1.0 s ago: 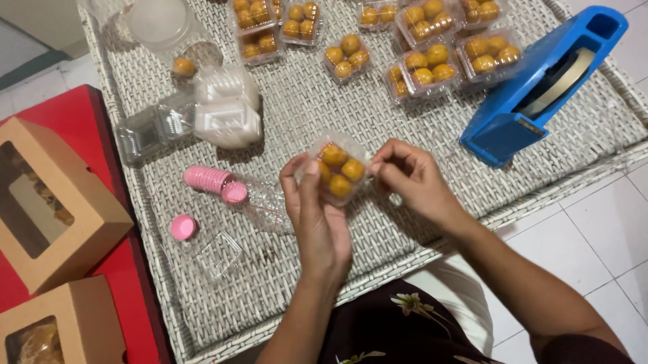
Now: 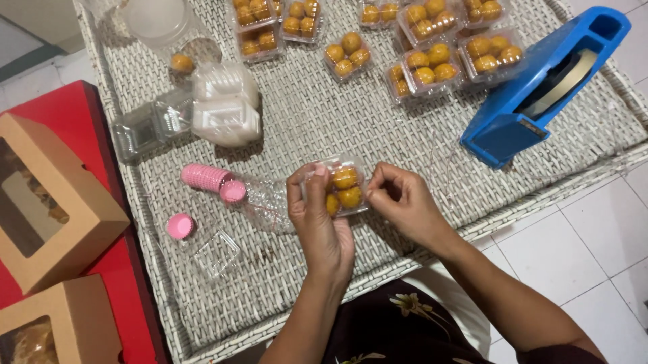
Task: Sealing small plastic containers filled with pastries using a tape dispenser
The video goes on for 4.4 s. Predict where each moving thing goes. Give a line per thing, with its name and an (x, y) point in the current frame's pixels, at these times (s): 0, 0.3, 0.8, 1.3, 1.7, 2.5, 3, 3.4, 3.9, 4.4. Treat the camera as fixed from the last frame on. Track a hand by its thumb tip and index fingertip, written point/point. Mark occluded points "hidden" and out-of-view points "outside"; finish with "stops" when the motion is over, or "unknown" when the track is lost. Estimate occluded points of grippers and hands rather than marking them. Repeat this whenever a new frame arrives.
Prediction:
clear plastic container of four pastries: (339, 189) (342, 190) (346, 186) (355, 184) (348, 182) (342, 189) (341, 189) (351, 198) (350, 203) (363, 196)
left hand: (321, 170)/(312, 170) (322, 171)/(314, 171) (328, 168)/(321, 169) (341, 163)/(334, 156) (331, 159)/(323, 157) (322, 167)/(316, 171) (322, 167)/(314, 172) (331, 175)/(324, 178) (339, 178)/(329, 176) (348, 170)/(345, 171)
right hand: (367, 194)/(366, 196) (368, 200)/(369, 200) (373, 191)/(374, 195) (385, 175)/(385, 177) (380, 170)/(379, 171) (370, 178)/(367, 180) (354, 221)/(355, 219) (377, 190)/(373, 210) (378, 192)/(372, 211) (376, 187)/(370, 172)

